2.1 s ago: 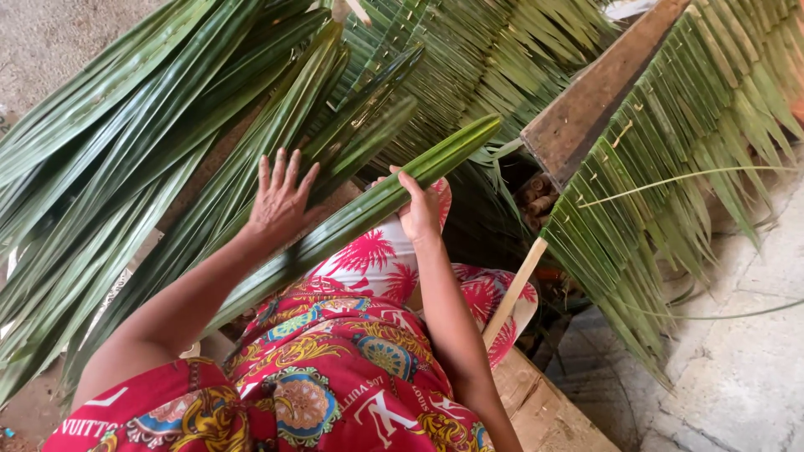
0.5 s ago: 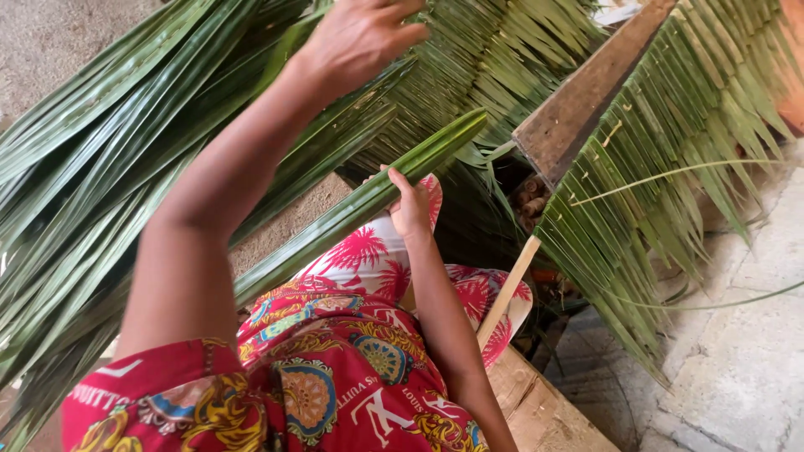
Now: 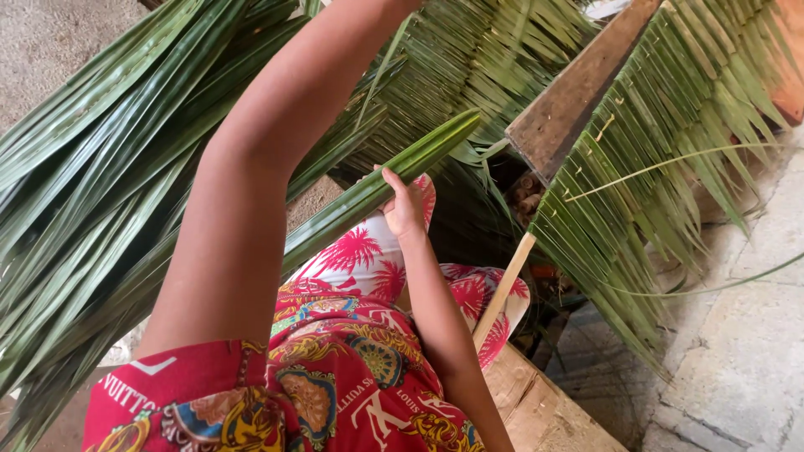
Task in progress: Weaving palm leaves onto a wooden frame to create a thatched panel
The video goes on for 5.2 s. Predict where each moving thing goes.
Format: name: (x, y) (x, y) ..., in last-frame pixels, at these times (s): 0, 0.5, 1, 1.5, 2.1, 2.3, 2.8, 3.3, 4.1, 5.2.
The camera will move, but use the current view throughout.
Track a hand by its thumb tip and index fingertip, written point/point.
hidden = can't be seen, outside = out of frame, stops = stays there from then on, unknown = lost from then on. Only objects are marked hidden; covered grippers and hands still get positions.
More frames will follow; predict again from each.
long green palm leaf: (337, 217) (329, 222) (326, 222) (324, 221) (334, 212) (333, 211) (335, 207) (335, 208) (285, 205) (421, 174)
long green palm leaf: (301, 176) (301, 176) (257, 199) (251, 206) (293, 217) (300, 201) (312, 198) (313, 198) (287, 206) (460, 180)
right hand: (381, 168)/(381, 166) (379, 168)/(378, 167) (380, 166)/(382, 166) (378, 166)/(380, 165) (384, 162)/(385, 158) (381, 162)/(383, 159) (379, 166)/(384, 167) (378, 165)/(382, 169) (398, 172)/(402, 173) (545, 273)/(540, 276)

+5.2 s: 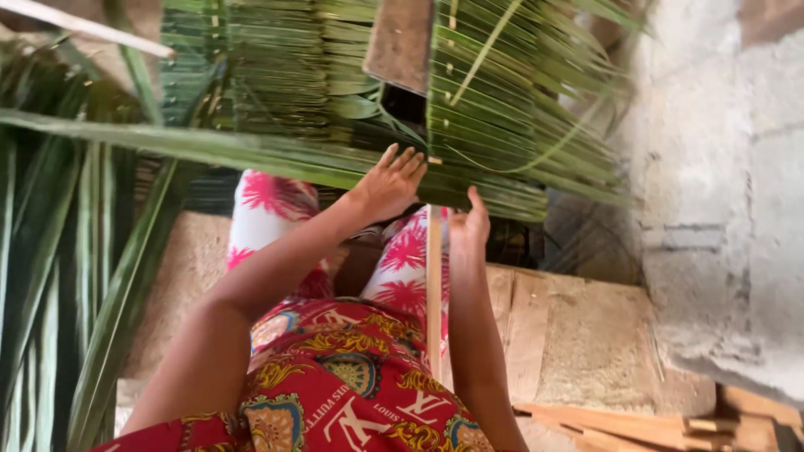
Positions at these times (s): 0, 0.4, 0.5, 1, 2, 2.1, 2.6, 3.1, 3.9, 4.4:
long green palm leaf: (301, 163) (310, 176) (314, 176) (319, 174) (310, 160) (309, 157) (355, 177) (479, 173) (494, 178) (498, 193)
long green palm leaf: (301, 153) (312, 163) (317, 161) (322, 158) (314, 140) (312, 141) (356, 171) (480, 166) (494, 169) (498, 184)
left hand: (415, 200)/(423, 162) (428, 202)/(435, 165) (426, 202)/(434, 166) (429, 199)/(434, 166) (412, 158)/(404, 152) (408, 156)/(401, 153) (439, 160)/(417, 167) (436, 150)/(424, 153) (440, 148)/(427, 149) (419, 142)/(423, 153)
right hand: (472, 187)/(470, 192) (464, 179)/(467, 188) (465, 180)/(467, 189) (454, 172)/(454, 191) (449, 149)/(456, 166) (449, 149)/(455, 165) (444, 160)/(444, 173) (448, 152)/(444, 172) (485, 156)/(483, 175) (484, 170)/(478, 191)

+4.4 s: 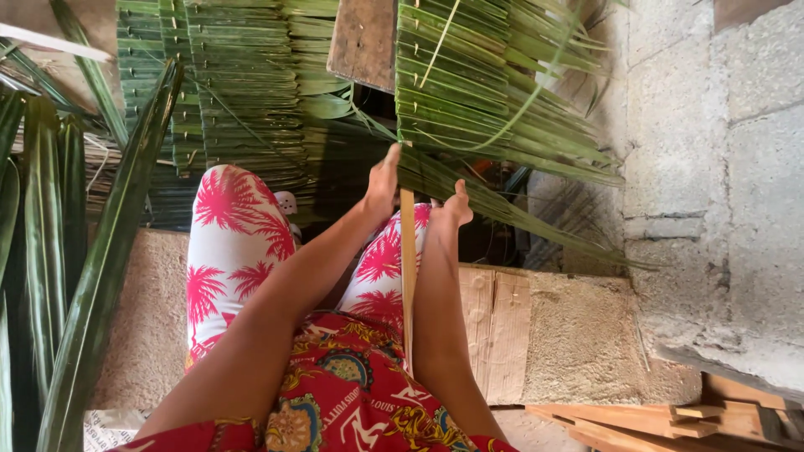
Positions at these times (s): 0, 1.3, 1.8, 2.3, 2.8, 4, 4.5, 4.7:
long green palm leaf: (480, 197) (476, 192) (474, 175) (474, 190) (475, 182) (480, 173) (482, 163) (482, 164)
long green palm leaf: (480, 188) (475, 183) (474, 167) (473, 181) (474, 173) (480, 165) (482, 154) (482, 156)
thatched palm panel on a wooden stick: (475, 78) (461, 80) (458, 79) (458, 78) (455, 77) (465, 80) stops
left hand: (398, 151)/(403, 162) (383, 178)/(416, 195) (380, 176)/(413, 195) (380, 173)/(414, 192) (382, 173)/(413, 194) (407, 132)/(397, 146) (407, 136)/(402, 143) (408, 134)/(403, 138)
right hand: (465, 175)/(461, 195) (465, 172)/(463, 192) (461, 156)/(464, 178) (462, 171)/(461, 190) (460, 159)/(459, 177) (463, 143)/(459, 164) (461, 137)/(459, 159) (464, 133)/(458, 157)

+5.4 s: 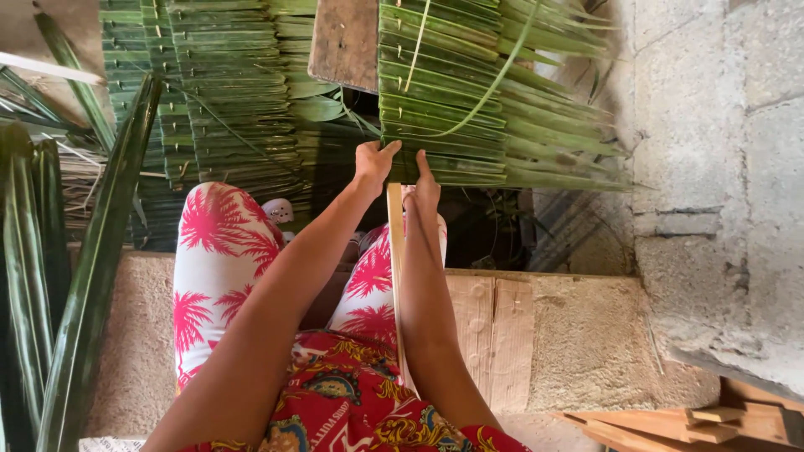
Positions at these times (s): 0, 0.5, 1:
thin pale green stitching strip: (418, 44) (413, 25) (384, 31)
left hand: (402, 140)/(397, 147) (395, 85)/(392, 81) (389, 85)/(389, 81)
right hand: (415, 136)/(413, 165) (410, 151)/(405, 162) (412, 153)/(407, 159)

